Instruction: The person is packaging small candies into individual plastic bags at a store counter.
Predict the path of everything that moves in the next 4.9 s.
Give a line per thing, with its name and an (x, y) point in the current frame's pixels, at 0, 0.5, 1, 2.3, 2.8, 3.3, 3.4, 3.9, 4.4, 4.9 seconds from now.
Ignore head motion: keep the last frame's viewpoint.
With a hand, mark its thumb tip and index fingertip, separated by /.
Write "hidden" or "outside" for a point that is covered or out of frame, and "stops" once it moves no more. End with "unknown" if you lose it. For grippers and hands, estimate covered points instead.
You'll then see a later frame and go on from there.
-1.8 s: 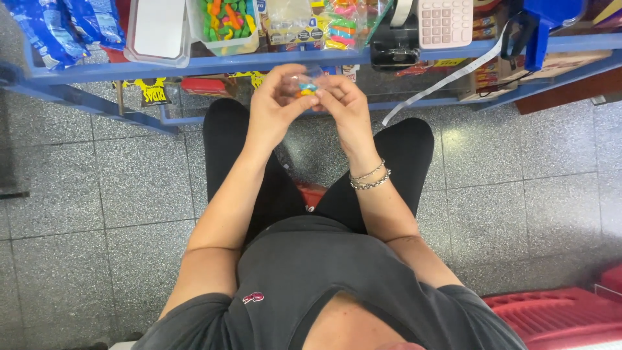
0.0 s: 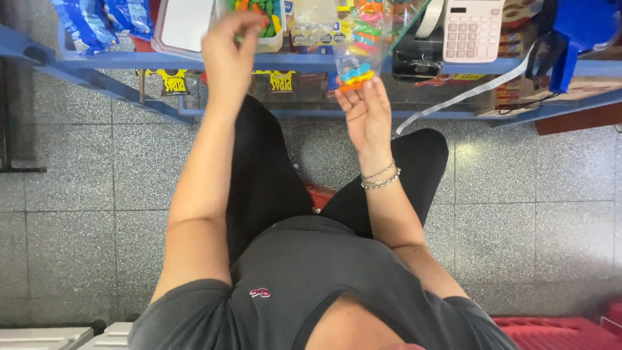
small clear plastic bag of gummies: (357, 68) (352, 73) (351, 72) (375, 64) (376, 64) (371, 66) (369, 65) (359, 70) (356, 71) (357, 80)
pink gummy candy: hidden hidden hidden hidden hidden hidden hidden (325, 28) (367, 50) (369, 69)
right hand: (367, 81)/(361, 71) (364, 85)/(360, 71) (363, 84)/(357, 72) (389, 75)/(383, 65) (390, 76)/(384, 66) (385, 78)/(379, 67) (383, 78)/(377, 67) (372, 80)/(366, 70) (365, 86)/(360, 77) (362, 85)/(357, 73)

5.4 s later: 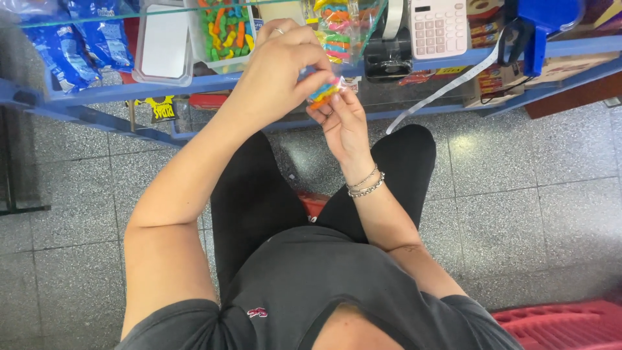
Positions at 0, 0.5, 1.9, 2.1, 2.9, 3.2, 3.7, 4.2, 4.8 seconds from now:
small clear plastic bag of gummies: (325, 86) (327, 85) (331, 75) (333, 76) (333, 87) (335, 84) (323, 106) (339, 121) (323, 130)
pink gummy candy: (333, 81) (324, 79) (328, 73) (330, 74) (329, 76) (330, 76) (331, 102) (341, 121) (324, 129)
green gummy candy: hidden hidden hidden hidden (335, 94) (338, 89) (322, 113) (339, 130) (322, 138)
left hand: (335, 71)/(326, 76) (330, 82)/(329, 41) unknown
right hand: (334, 94)/(328, 84) (335, 95)/(330, 86) (346, 88)/(346, 70) (345, 90)/(344, 74) (341, 97)/(337, 81) (339, 97)/(337, 79) (332, 122)/(336, 88) (351, 109)/(352, 109) (340, 123)/(350, 111)

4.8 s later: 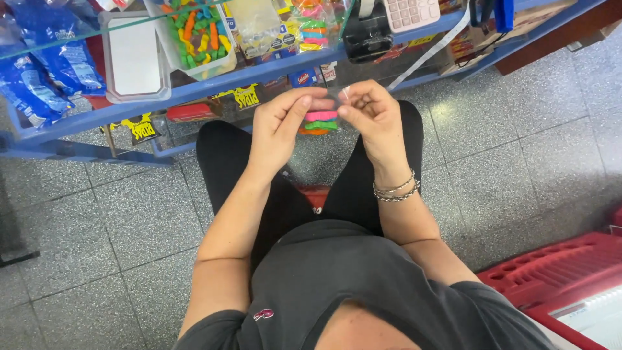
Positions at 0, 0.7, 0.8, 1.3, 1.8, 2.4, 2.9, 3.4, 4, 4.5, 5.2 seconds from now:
small clear plastic bag of gummies: (321, 117) (326, 116) (328, 117) (325, 122) (322, 130) (316, 120) (311, 111) (314, 115) (320, 116) stops
pink gummy candy: (321, 116) (322, 113) (327, 112) (325, 113) (325, 117) (312, 112) (304, 106) (307, 111) (312, 111) stops
piece of clear tape: hidden hidden hidden hidden hidden hidden hidden (378, 19) (379, 39) stops
left hand: (313, 97)/(331, 92) (331, 120)/(325, 98) (320, 110)/(322, 101) (312, 110)/(319, 102) (306, 123)/(320, 125) (313, 118)/(317, 106) (305, 113)/(308, 103) (307, 117)/(309, 106) (314, 117)/(317, 106) stops
right hand: (335, 108)/(343, 94) (335, 106)/(336, 96) (338, 103)/(337, 100) (340, 107)/(338, 98) (341, 111)/(339, 121) (340, 108)/(331, 118) (390, 46)/(401, 31) (386, 16)/(387, 26) (384, 45)/(386, 54) (387, 45)/(388, 55) (381, 42)/(388, 52)

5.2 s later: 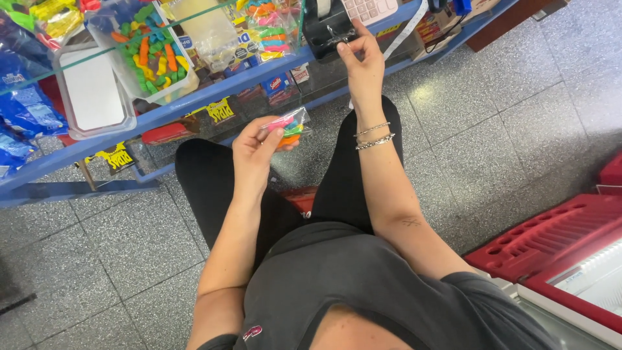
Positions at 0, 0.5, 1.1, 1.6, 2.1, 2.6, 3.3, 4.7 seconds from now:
small clear plastic bag of gummies: (290, 127) (276, 118) (271, 116) (270, 119) (275, 123) (268, 107) hidden hidden
pink gummy candy: (281, 122) (268, 114) (266, 114) (264, 120) (268, 122) (259, 105) hidden hidden
green gummy candy: (294, 131) (281, 121) (280, 117) (278, 121) (287, 123) (277, 109) hidden hidden
piece of clear tape: (338, 42) (336, 86) (285, 108) hidden hidden hidden hidden hidden
left hand: (281, 130)/(283, 118) (269, 123)/(269, 111) (271, 122)/(269, 109) (277, 125)/(263, 108) (282, 122)/(278, 109) (275, 108)/(270, 95) (219, 51)/(226, 47) (212, 44)/(217, 49)
right hand: (339, 44)/(347, 53) (341, 83)/(337, 82) (283, 122)/(293, 87) (276, 124)/(284, 102) (280, 126)/(287, 116) (301, 123)/(300, 93) (316, 105)/(311, 99) (309, 116)/(304, 113)

